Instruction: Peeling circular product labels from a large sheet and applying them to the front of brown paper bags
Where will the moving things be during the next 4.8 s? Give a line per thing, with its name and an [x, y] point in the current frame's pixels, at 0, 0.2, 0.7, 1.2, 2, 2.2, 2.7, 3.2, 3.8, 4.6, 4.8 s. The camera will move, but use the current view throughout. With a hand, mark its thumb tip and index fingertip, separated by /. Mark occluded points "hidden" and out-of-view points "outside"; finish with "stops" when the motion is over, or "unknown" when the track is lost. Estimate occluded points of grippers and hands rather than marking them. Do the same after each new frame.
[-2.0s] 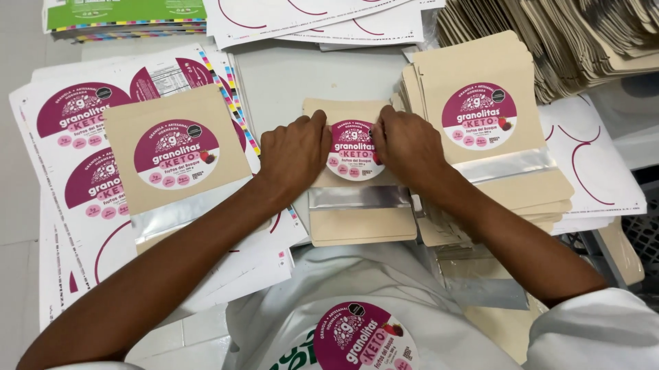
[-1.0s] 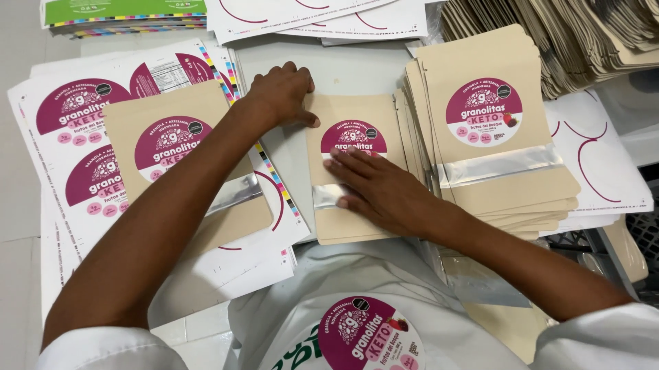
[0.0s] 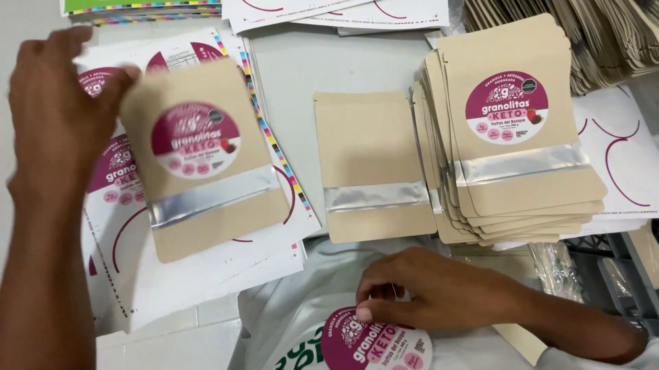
brown paper bag with window strip: [206, 159] [192, 164] [192, 164] [192, 164] [192, 164] hidden hidden hidden hidden hidden hidden
brown paper bag with window strip: [373, 165] [373, 165] [373, 165] [373, 165] [350, 160] [217, 154] [291, 135] [580, 109] [568, 95] hidden hidden
round magenta granolitas label: [376, 344] [373, 337] [395, 178] [367, 146] [352, 137] [219, 125] [255, 129] [492, 99] [468, 85] [375, 176] [398, 164]
stack of labeled brown paper bags: [511, 132] [511, 132] [511, 132] [511, 132] [511, 132] [511, 132] [511, 132] [505, 143] [496, 122] [414, 146] [419, 136]
left hand: [134, 71]/[87, 29] [275, 194]/[275, 214] [314, 189]/[341, 219] [335, 135]/[325, 144] [313, 118]/[302, 95] [165, 107]/[115, 85] [221, 128]/[201, 102] [492, 148]/[422, 132] [461, 131]/[374, 53] [356, 174]/[360, 56] [421, 185]/[456, 75]
right hand: [356, 312]/[362, 315] [360, 298]/[358, 297] [429, 144]/[429, 146] [389, 131]/[390, 122] [393, 122]/[395, 97] [330, 158]/[332, 125] [328, 146]/[331, 122] [544, 122]/[552, 127] [529, 126]/[539, 88] [497, 179]/[478, 126] [499, 172]/[500, 132]

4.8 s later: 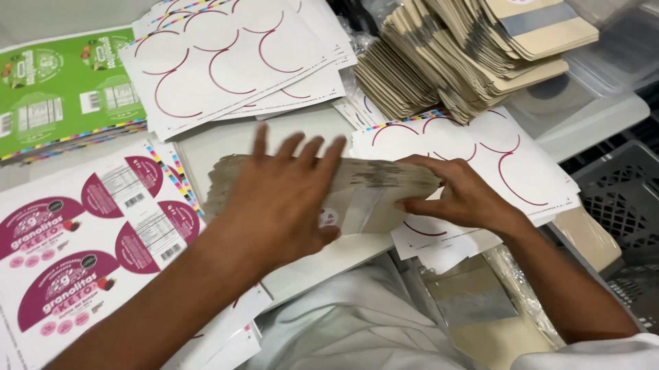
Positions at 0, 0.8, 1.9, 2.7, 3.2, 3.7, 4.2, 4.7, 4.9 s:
round magenta granolitas label: [325, 218] [513, 7] hidden hidden hidden hidden hidden hidden hidden
stack of labeled brown paper bags: [329, 193] [507, 34] [532, 68] hidden hidden hidden hidden hidden hidden
stack of blank brown paper bags: [587, 238] [587, 238] [587, 238] [586, 215] [583, 202] [543, 199] [377, 186] [256, 232] [266, 248]
clear plastic wrapper: [587, 238] [587, 238] [587, 238] [587, 222] [579, 206] [540, 200] [410, 180] [279, 224] [286, 249]
left hand: [338, 236]/[336, 143] outside [520, 34]/[510, 14] [454, 192]/[444, 156] [454, 185]/[443, 152] [435, 194]/[423, 158] [394, 266]/[378, 190] [252, 250]/[247, 211] [277, 237]/[269, 219]
right hand: [400, 207]/[392, 175] [609, 90]/[542, 77] [593, 97]/[574, 105] [562, 233]/[572, 235] [581, 219]/[586, 228] unknown

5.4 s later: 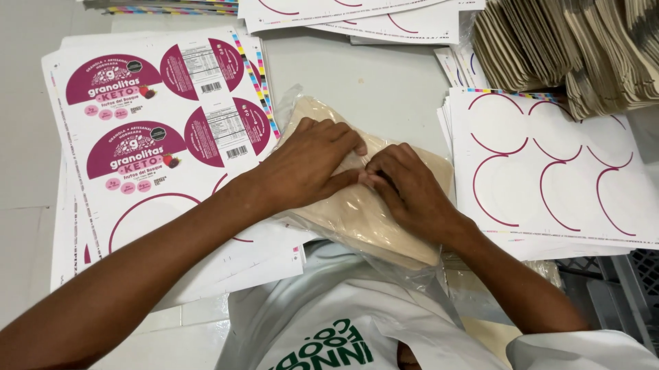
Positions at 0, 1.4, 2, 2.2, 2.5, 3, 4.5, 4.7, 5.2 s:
stack of blank brown paper bags: [362, 185] [363, 184] [365, 167] [376, 151] [354, 151] [346, 162] [386, 109] [395, 81] [391, 96]
clear plastic wrapper: [362, 191] [361, 189] [365, 175] [374, 154] [354, 156] [345, 171] [385, 97] [392, 75] [376, 91]
left hand: [358, 179]/[352, 167] [360, 172]/[346, 170] [335, 143]/[290, 159] [299, 106]/[256, 131] [260, 124]/[227, 136] [255, 128]/[243, 120] outside/[323, 9] outside outside/[289, 21]
right hand: [367, 180]/[368, 179] [366, 185]/[367, 186] [413, 191]/[442, 196] [455, 188]/[475, 194] [451, 175]/[468, 190] [356, 110]/[334, 75] outside outside [432, 98]/[441, 37]

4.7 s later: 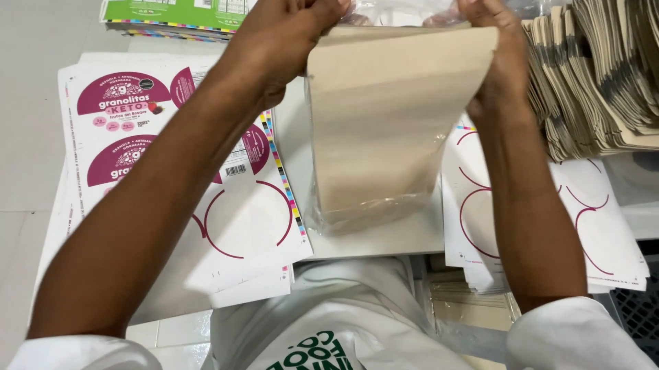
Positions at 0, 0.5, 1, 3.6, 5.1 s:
stack of blank brown paper bags: [389, 123] [384, 135] [372, 144] [347, 132] [352, 198]
clear plastic wrapper: [386, 118] [371, 130] [386, 43] hidden hidden
left hand: [346, 3]/[332, 23] [331, 30]/[300, 68] [339, 25]/[315, 34] [343, 78]/[340, 80] [300, 163]/[285, 133]
right hand: [468, 0]/[456, 11] [422, 138]/[431, 86] [423, 141]/[426, 115] outside [340, 157]/[301, 110]

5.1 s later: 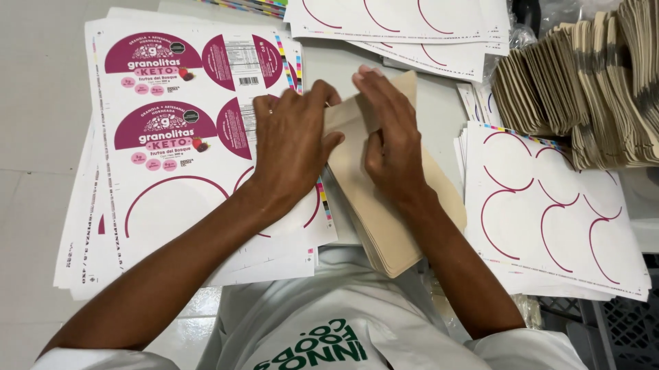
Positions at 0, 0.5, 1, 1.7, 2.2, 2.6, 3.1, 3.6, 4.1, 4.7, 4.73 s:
blank brown paper bag: [393, 175] [395, 193] [398, 194] [251, 139] [212, 157] stops
left hand: [341, 139]/[333, 105] [326, 135]/[310, 107] [325, 131]/[322, 106] [179, 103]/[185, 84] [333, 135]/[302, 122] [315, 100]/[310, 91] [334, 141]/[333, 120] [318, 128]/[311, 108] [311, 117]/[317, 105] [343, 140]/[345, 117] [338, 133]/[340, 115]
right hand: [386, 136]/[359, 81] [399, 132]/[381, 150] [397, 134]/[379, 150] [459, 95]/[450, 61] [395, 125]/[364, 95] [382, 128]/[364, 128] [374, 124]/[350, 111] [378, 133]/[368, 145] [384, 132]/[371, 132] [377, 136]/[374, 144] [379, 137]/[374, 140]

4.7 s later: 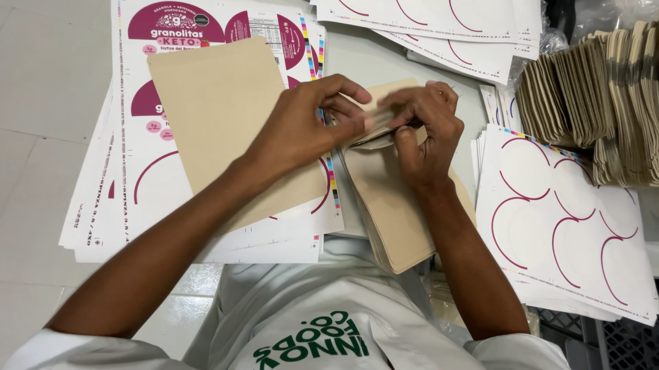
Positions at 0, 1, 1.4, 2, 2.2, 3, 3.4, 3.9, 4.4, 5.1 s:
small bunch of blank brown paper bags: [402, 171] [403, 172] [402, 173] [404, 174] [403, 174] [404, 175] [403, 174] [403, 174] [404, 167] [263, 140]
left hand: [360, 120]/[364, 102] [357, 118]/[357, 103] [353, 113]/[359, 112] [336, 125]/[338, 94] [360, 116]/[357, 101] [337, 123]/[339, 98] [339, 129]/[338, 109] [361, 110]/[368, 118] [372, 101]/[375, 117] [213, 87]/[218, 70]
right hand: [401, 128]/[396, 132] [398, 130]/[387, 137] [395, 133]/[375, 94] [401, 136]/[392, 140] [401, 135]/[391, 139] [400, 134]/[396, 136] [398, 139]/[383, 135] [395, 134]/[387, 134] [412, 126]/[392, 131] [393, 164]/[422, 161]

